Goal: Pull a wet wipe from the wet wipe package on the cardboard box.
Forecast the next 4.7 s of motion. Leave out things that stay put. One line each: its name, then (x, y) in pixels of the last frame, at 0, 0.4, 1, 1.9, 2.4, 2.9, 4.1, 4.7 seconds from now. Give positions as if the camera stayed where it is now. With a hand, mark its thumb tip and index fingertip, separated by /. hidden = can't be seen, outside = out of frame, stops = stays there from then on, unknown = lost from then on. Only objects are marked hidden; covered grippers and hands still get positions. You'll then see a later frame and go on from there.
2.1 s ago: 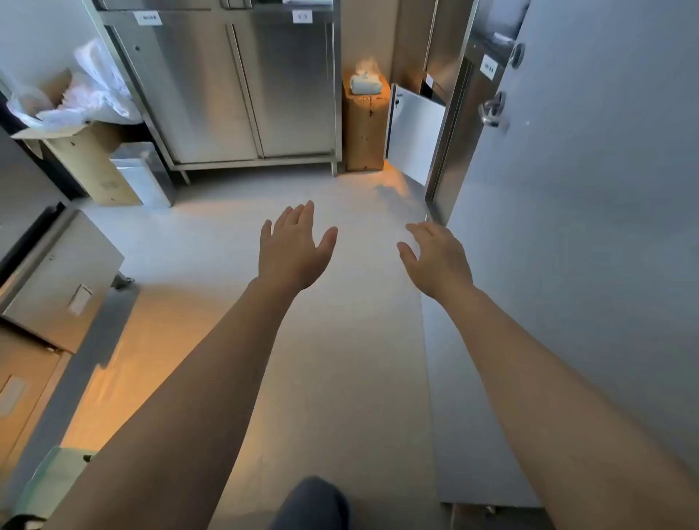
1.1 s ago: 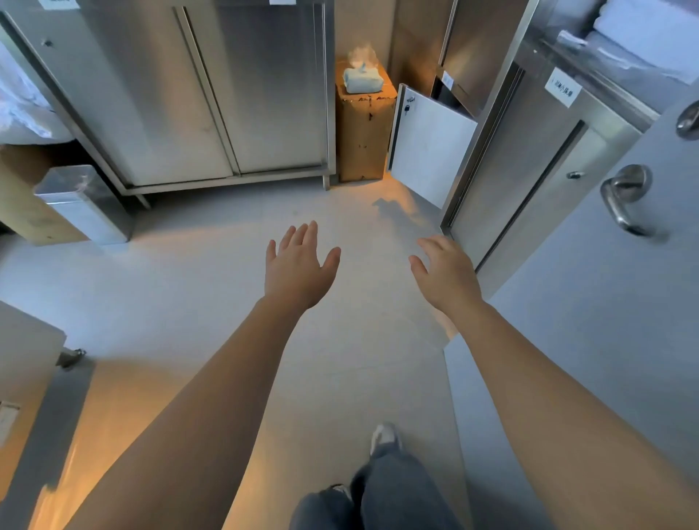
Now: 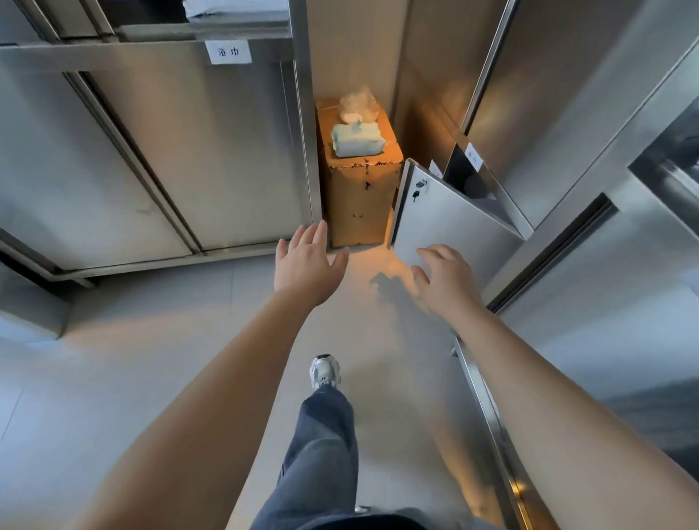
white wet wipe: hidden hidden hidden hidden hidden hidden (354, 139) (360, 116)
left hand: (342, 246)/(321, 220) (335, 150)/(321, 136) (351, 98)/(339, 87) (359, 79)/(345, 71) (371, 111)/(362, 100) (374, 135)/(366, 122) (354, 142)/(344, 132) (356, 131)/(347, 121)
right hand: (417, 269)/(422, 254) (385, 164)/(390, 157) (384, 108)/(389, 103) (387, 79)/(387, 76) (387, 107)/(387, 105) (385, 131)/(384, 127) (357, 135)/(357, 138) (364, 108)/(363, 110)

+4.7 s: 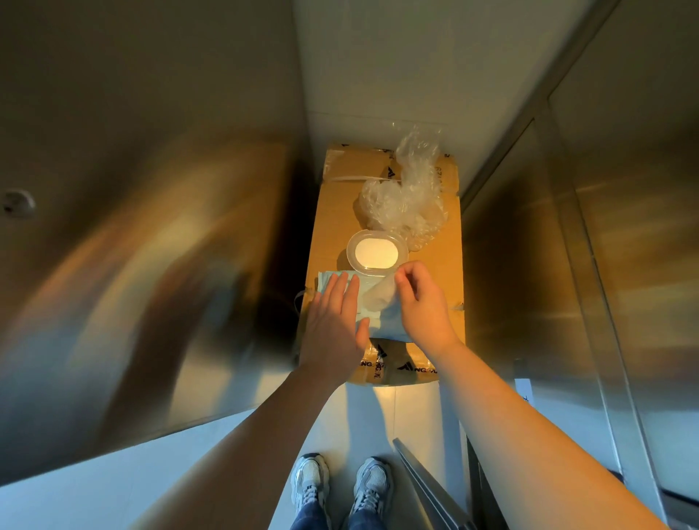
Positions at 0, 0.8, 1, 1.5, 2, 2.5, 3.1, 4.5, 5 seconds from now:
white wet wipe: (381, 293) (549, 390) (664, 473) hidden hidden hidden hidden hidden hidden
left hand: (366, 319)/(352, 281) (529, 361)/(524, 139) (591, 360)/(566, 304) unknown
right hand: (397, 272)/(393, 280) (562, 228)/(543, 264) unknown

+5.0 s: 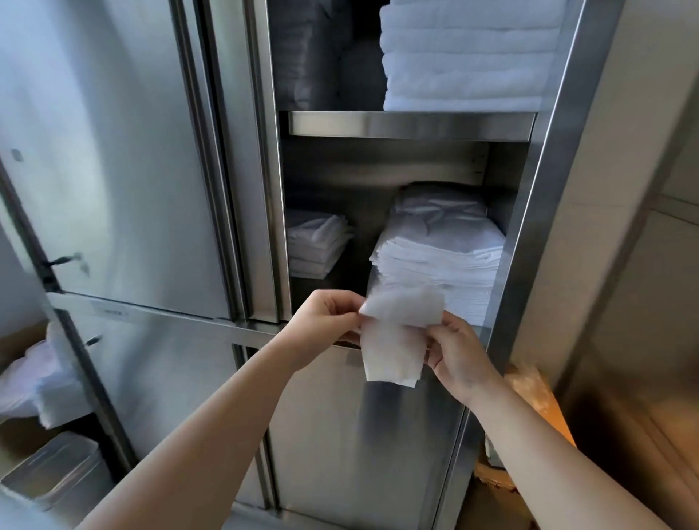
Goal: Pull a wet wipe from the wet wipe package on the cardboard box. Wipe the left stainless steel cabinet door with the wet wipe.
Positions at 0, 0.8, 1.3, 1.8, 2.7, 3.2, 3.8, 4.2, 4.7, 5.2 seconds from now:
white wet wipe: (398, 330) (410, 363) (419, 424) (430, 445) (444, 390) (446, 387) (441, 421) (445, 398) (440, 416) (425, 488)
left hand: (362, 319)/(376, 317) (378, 332)/(385, 323) (416, 410)/(415, 391) (414, 431)/(417, 404) (404, 398)/(405, 381) (404, 399)/(405, 382) (403, 400)/(405, 383) (404, 400)/(406, 381) (403, 399)/(406, 381) (401, 467)/(408, 454)
right hand: (413, 316)/(401, 317) (420, 349)/(421, 346) (421, 411)/(422, 412) (440, 438)/(439, 436) (417, 393)/(445, 377) (420, 387)/(452, 374) (412, 425)/(441, 416) (418, 403)/(448, 391) (413, 421)/(442, 410) (401, 501)/(425, 484)

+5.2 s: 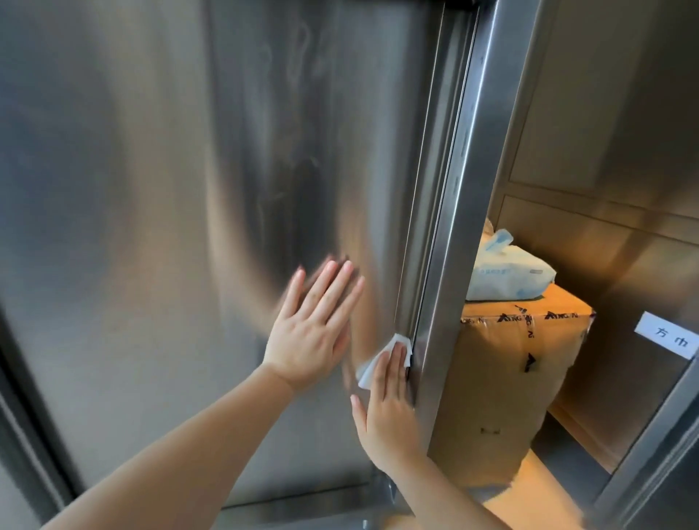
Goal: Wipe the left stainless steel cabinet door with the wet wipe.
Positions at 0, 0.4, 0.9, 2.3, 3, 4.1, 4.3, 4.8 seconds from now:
white wet wipe: (384, 360) (398, 274) (397, 279) (387, 342) (461, 142) (442, 198) (469, 89) (443, 222)
left hand: (346, 313)/(358, 273) (342, 319)/(352, 280) (343, 317)/(353, 280) (342, 317)/(354, 278) (358, 309)/(372, 268) (356, 282)/(371, 240) stops
right hand: (348, 398)/(383, 353) (364, 304)/(401, 264) (362, 306)/(398, 271) (353, 366)/(387, 332) (452, 188)/(447, 151) (424, 240)/(430, 188) (434, 150)/(459, 95) (428, 260)/(434, 219)

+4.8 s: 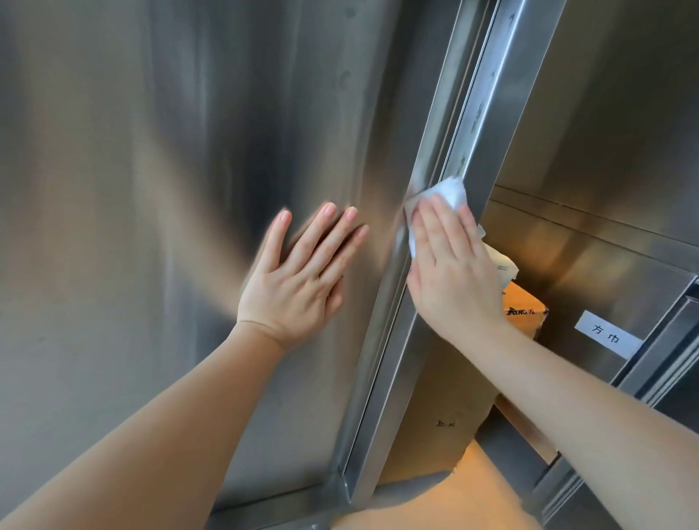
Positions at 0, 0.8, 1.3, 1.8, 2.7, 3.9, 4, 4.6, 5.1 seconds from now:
white wet wipe: (437, 211) (376, 387) (377, 374) (380, 374) (395, 351) (332, 381) (328, 391) (320, 438) (321, 444)
left hand: (338, 270)/(359, 222) (343, 270)/(362, 222) (321, 384)/(342, 349) (323, 384)/(342, 350) (320, 381)/(340, 348) (303, 377)/(317, 341) stops
right hand: (418, 250)/(426, 206) (376, 425)/(372, 386) (374, 414)/(371, 380) (376, 406)/(376, 369) (388, 373)/(395, 348) (321, 397)/(350, 376) (316, 412)/(345, 390) (318, 443)/(342, 422) (303, 447)/(344, 418)

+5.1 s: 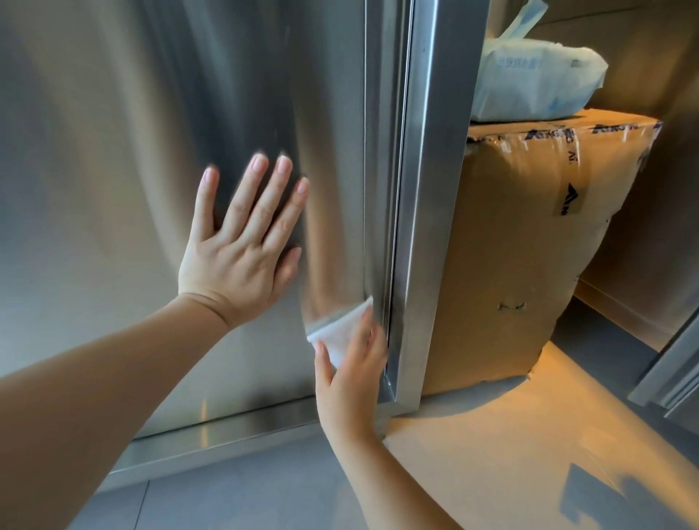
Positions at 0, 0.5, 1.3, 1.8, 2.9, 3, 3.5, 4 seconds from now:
white wet wipe: (342, 331) (348, 311) (358, 377) (358, 225) outside outside outside outside
left hand: (294, 237)/(297, 175) (294, 239)/(296, 179) (295, 241)/(297, 180) (292, 231)/(293, 161) outside outside outside outside
right hand: (320, 336)/(367, 301) (316, 327)/(364, 290) (332, 392)/(371, 353) (306, 254)/(371, 197) outside outside outside outside

